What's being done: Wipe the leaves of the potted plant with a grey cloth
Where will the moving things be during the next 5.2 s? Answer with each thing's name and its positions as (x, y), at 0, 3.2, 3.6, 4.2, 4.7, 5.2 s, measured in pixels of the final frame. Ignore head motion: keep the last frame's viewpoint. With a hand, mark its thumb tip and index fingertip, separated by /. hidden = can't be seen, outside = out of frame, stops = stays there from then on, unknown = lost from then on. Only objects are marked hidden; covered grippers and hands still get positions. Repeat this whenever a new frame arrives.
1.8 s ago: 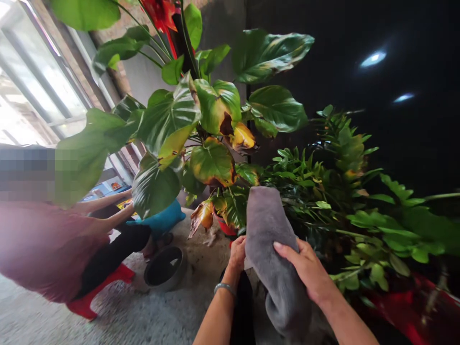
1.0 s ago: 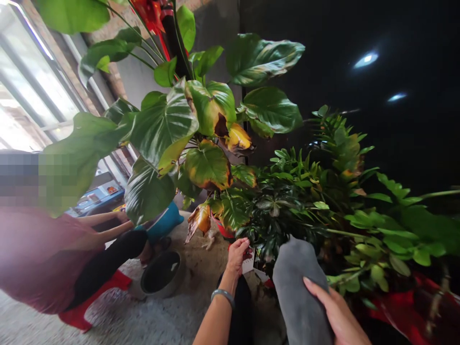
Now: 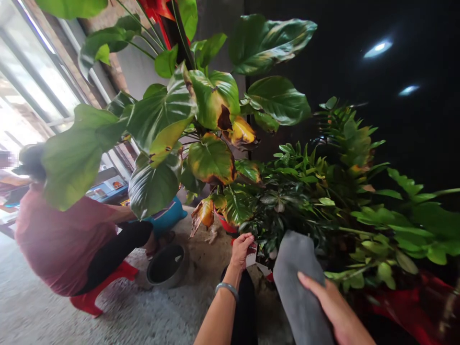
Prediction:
grey cloth: (300, 287) (278, 287) (304, 254) (307, 253) (321, 257) (311, 248)
right hand: (301, 267)/(300, 272) (273, 270)/(269, 271) (308, 235)/(304, 237) (310, 238)/(307, 238) (323, 242)/(318, 244) (312, 235)/(307, 234)

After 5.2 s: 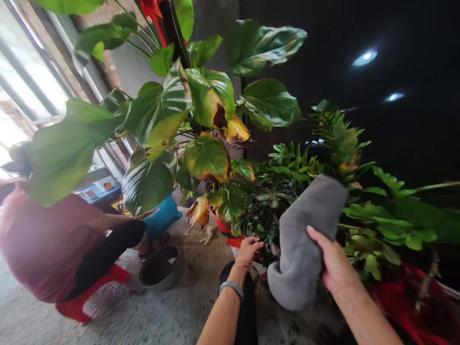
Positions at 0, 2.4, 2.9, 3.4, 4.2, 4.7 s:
grey cloth: (303, 241) (250, 245) (253, 243) (254, 243) (288, 272) hidden
right hand: (304, 229)/(300, 228) (247, 233)/(246, 236) (251, 233)/(248, 234) (250, 232)/(248, 235) (286, 262)/(281, 261) unknown

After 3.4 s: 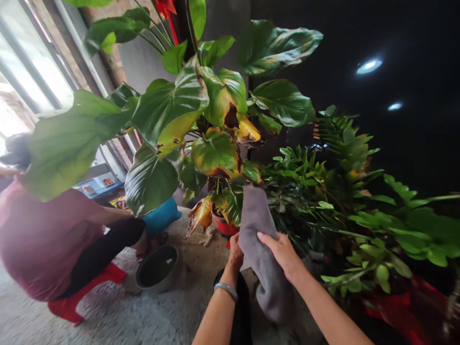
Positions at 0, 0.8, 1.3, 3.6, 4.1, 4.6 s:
grey cloth: (262, 249) (299, 283) hidden (262, 224) (271, 240) (278, 248)
right hand: (258, 238)/(254, 241) (298, 272)/(290, 270) unknown

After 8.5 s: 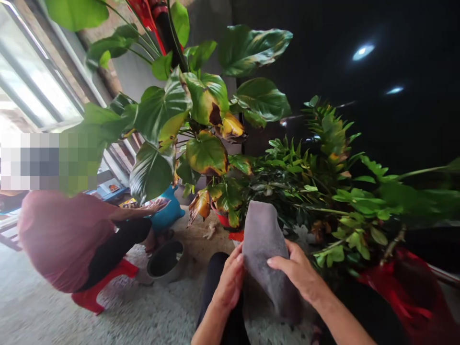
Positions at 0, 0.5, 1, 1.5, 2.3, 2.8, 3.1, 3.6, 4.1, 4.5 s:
grey cloth: (267, 257) (266, 266) (262, 260) (259, 201) (270, 262) (271, 263) (273, 203) (275, 202) (272, 208) (274, 233)
left hand: (245, 256)/(251, 247) (271, 280)/(266, 264) (261, 272)/(256, 260) (263, 198)/(256, 193) (280, 247)/(281, 240) (281, 244)/(282, 234) (275, 204)/(272, 198) (275, 206)/(274, 198) (272, 211)/(271, 205) (272, 232)/(274, 223)
right hand: (271, 261)/(265, 253) (272, 278)/(268, 263) (303, 213)/(311, 209) (301, 217)/(304, 221) (302, 229)/(304, 231) (304, 219)/(303, 227) (308, 216)/(300, 225) (305, 220)/(303, 226) (304, 219)/(305, 227) (304, 218)/(308, 228)

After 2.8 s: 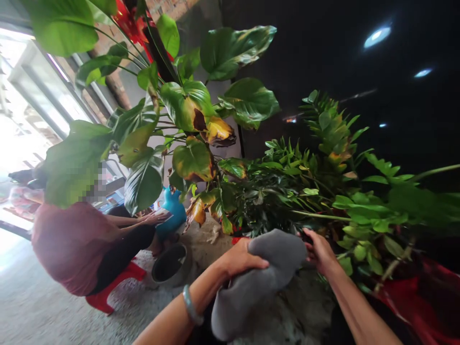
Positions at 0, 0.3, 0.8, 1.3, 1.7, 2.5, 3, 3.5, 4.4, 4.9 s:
grey cloth: (257, 278) (261, 211) (262, 211) (260, 217) (259, 245) (248, 252) (235, 239) (225, 212) (228, 278) (231, 281)
left hand: (269, 257)/(272, 245) (262, 213)/(262, 205) (260, 215)/(262, 206) (259, 220)/(260, 213) (257, 244)/(260, 234) (255, 242)/(252, 233) (238, 228)/(233, 224) (227, 213)/(223, 209) (231, 250)/(228, 249) (238, 254)/(235, 251)
right hand: (301, 227)/(300, 236) (306, 223)/(297, 233) (302, 228)/(300, 234) (300, 227)/(303, 235) (300, 226)/(305, 237) (292, 228)/(295, 234) (291, 230)/(293, 235) (292, 230)/(295, 234) (295, 231)/(297, 234) (305, 225)/(307, 221)

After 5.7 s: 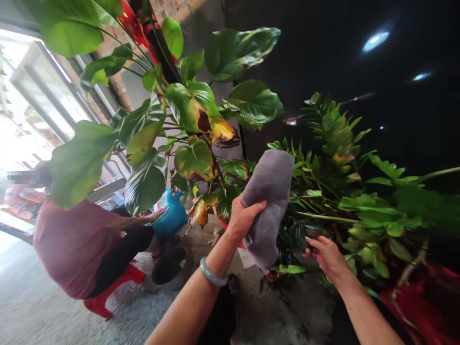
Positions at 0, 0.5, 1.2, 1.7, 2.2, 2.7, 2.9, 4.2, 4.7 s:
grey cloth: (267, 206) (281, 222) (276, 237) (273, 223) (239, 205) (223, 214) (238, 239) (245, 281) (268, 276)
left hand: (270, 209)/(266, 203) (277, 228)/(276, 220) (278, 235)/(279, 228) (272, 227)/(272, 221) (238, 209)/(237, 203) (225, 212)/(221, 208) (241, 230)/(238, 228) (245, 263)/(242, 261) (267, 273)/(264, 266)

